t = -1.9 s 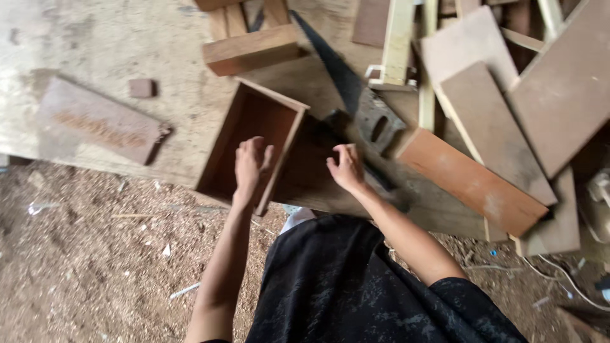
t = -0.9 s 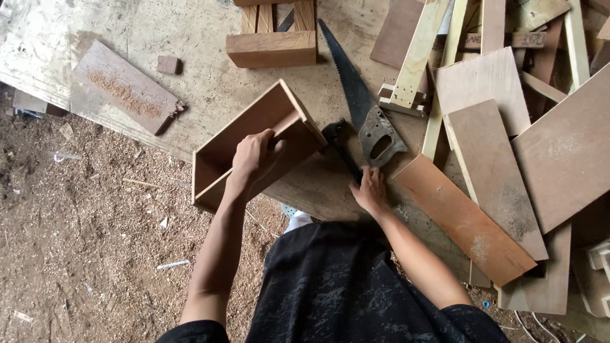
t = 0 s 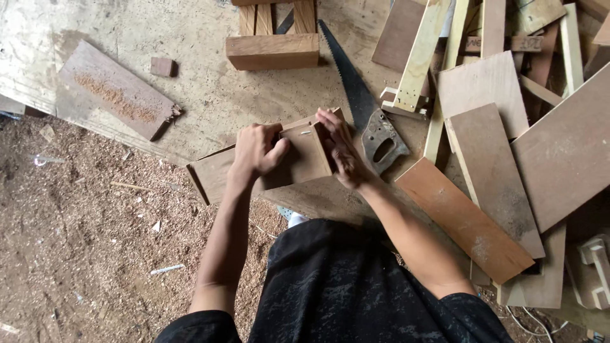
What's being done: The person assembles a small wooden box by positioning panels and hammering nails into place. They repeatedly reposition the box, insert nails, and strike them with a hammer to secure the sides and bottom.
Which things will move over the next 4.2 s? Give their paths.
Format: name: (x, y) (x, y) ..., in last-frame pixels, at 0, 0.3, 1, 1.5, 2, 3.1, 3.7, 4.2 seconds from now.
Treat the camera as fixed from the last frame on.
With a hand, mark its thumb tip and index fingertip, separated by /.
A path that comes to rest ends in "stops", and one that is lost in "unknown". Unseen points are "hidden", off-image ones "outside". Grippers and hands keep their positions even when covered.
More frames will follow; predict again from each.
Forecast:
open wooden box: (267, 160) (251, 159) (257, 189) (249, 149) (207, 107) (226, 103) (222, 124) (242, 127)
left hand: (283, 142)/(278, 137) (299, 137)/(278, 147) (217, 192)/(187, 226) (239, 163)/(208, 156) (254, 139)/(202, 135) (256, 163)/(201, 174) (291, 189)/(231, 191) (280, 189)/(237, 183)
right hand: (333, 149)/(319, 117) (323, 161)/(322, 129) (296, 192)/(279, 168) (266, 157)/(283, 139) (265, 140)/(267, 129) (281, 141)/(279, 125) (237, 139)/(234, 130) (245, 112)/(243, 102)

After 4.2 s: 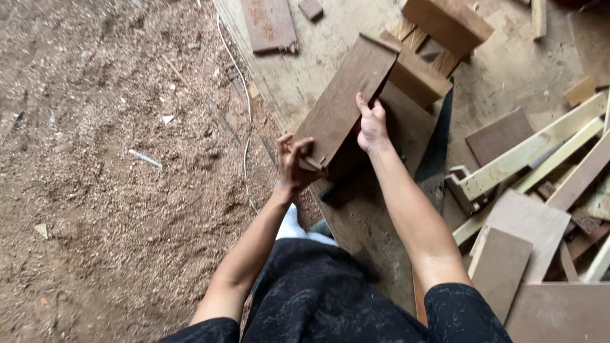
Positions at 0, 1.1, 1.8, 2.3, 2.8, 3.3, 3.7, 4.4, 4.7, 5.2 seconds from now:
open wooden box: (348, 105) (331, 98) (340, 100) (343, 91) (342, 90) (348, 90) (348, 91) (351, 90) (350, 90) (349, 95)
claw hammer with black handle: (351, 176) (351, 176) (366, 176) (369, 179) (391, 161) (366, 161) (369, 164) (369, 168) (347, 177) (392, 161)
left hand: (325, 171)/(309, 137) (316, 156)/(274, 143) (323, 161)/(277, 146) (322, 147)/(280, 125) (320, 149)/(279, 128) stops
right hand: (359, 97)/(359, 90) (314, 145)/(313, 136) (351, 171)/(367, 173) (351, 181)/(365, 182) (385, 178)/(383, 189) (367, 181)/(369, 175) (365, 183)/(367, 179) (367, 184)/(369, 182) (352, 195)/(355, 185) (374, 184)/(376, 183)

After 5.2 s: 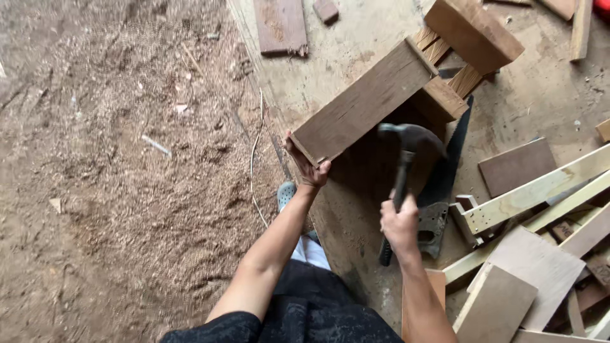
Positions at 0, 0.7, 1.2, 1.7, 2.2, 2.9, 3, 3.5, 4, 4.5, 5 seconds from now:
open wooden box: (364, 104) (364, 105) (369, 104) (367, 99) (365, 95) (368, 102) (371, 101) (374, 91) (378, 100) stops
claw hammer with black handle: (402, 179) (402, 183) (371, 193) (373, 195) (380, 204) (379, 207) (382, 203) (388, 192) (365, 191) (374, 190) (390, 194)
left hand: (328, 162)/(288, 135) (328, 163)/(288, 136) (327, 163)/(288, 135) (330, 155)/(285, 123) (351, 136)/(366, 95) (367, 134)/(367, 65) (367, 135)/(362, 66) (390, 130)/(415, 90) (390, 121)/(413, 79) (390, 119)/(413, 80) (392, 119)/(413, 74)
right hand: (380, 201)/(383, 201) (375, 201)/(378, 204) (362, 210)/(366, 207) (356, 210)/(363, 210) (364, 212)/(368, 214) (360, 216)/(365, 219) (363, 214)/(368, 217) (366, 209)/(369, 215) (355, 204)/(358, 203) (358, 207)/(360, 204) (372, 208)/(375, 209)

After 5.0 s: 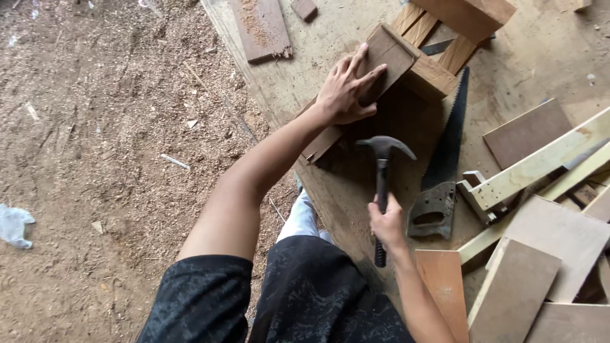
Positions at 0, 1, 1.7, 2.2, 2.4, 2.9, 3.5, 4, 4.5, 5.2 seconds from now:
open wooden box: (355, 94) (344, 89) (335, 84) (324, 96) (320, 115) (342, 124) (344, 123) (357, 111) (364, 136) (364, 135)
claw hammer with black handle: (382, 188) (390, 207) stops
left hand: (376, 110)/(387, 61) (317, 146)/(272, 118) (307, 142)/(276, 117) (281, 132)/(301, 138) (289, 155)/(292, 161) (288, 166)/(290, 176) (286, 153)/(286, 150) (328, 167)/(300, 137) (312, 173)/(300, 162) (320, 154)/(316, 146)
right hand: (371, 204)/(374, 204) (385, 212)/(394, 207) (380, 211)/(392, 210) (382, 211)/(392, 212) (385, 206)/(395, 207) (364, 168)/(381, 161) (364, 166)/(365, 171) (367, 166)/(363, 167) (376, 177)/(377, 183) (374, 183)/(376, 187)

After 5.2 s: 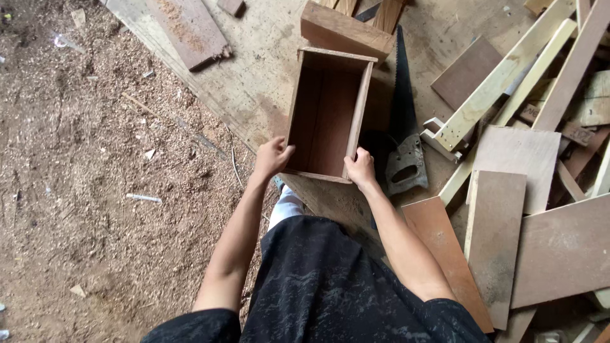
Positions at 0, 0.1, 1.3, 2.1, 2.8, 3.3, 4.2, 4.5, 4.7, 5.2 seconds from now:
open wooden box: (327, 116) (328, 117) (302, 102) (335, 103) (308, 120) (326, 123) (307, 144) (294, 143) (286, 136) (294, 101)
claw hammer with black handle: (377, 167) (377, 167) (377, 167) (377, 167) (428, 169) (451, 137) (414, 193) (389, 182) (387, 186) (386, 195)
left hand: (292, 147)/(286, 140) (277, 142)/(278, 141) (297, 158)/(243, 127) (304, 152)/(300, 158) (246, 136)/(240, 108) (253, 98)/(264, 67) (353, 135)/(346, 114) (301, 177)/(296, 181) (279, 151)/(269, 151) (353, 129)/(328, 113)
right hand: (349, 159)/(352, 162) (350, 159)/(352, 162) (324, 158)/(320, 153) (367, 182)/(383, 165) (406, 183)/(410, 181) (422, 156)/(428, 152) (390, 209)/(394, 205) (372, 194)/(377, 197) (371, 195)/(375, 196) (374, 201)/(375, 201)

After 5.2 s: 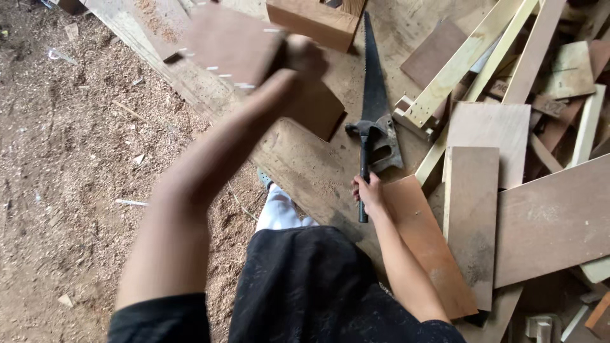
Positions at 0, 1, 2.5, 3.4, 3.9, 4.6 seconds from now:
open wooden box: (262, 69) (244, 49) (274, 41) (255, 22) (243, 12) (262, 32)
claw hammer with black handle: (364, 164) (381, 161) (351, 47) (315, 19) (349, 63) (355, 91)
left hand: (322, 95)/(296, 79) (314, 107)/(314, 92) (313, 115)/(301, 110) (286, 60)/(229, 45) (281, 37)/(212, 36) (291, 84)/(247, 59)
right hand: (357, 176)/(358, 176) (366, 172)/(368, 180) (325, 92)/(334, 80) (300, 54)/(305, 53) (348, 97)/(360, 94) (368, 113)/(374, 112)

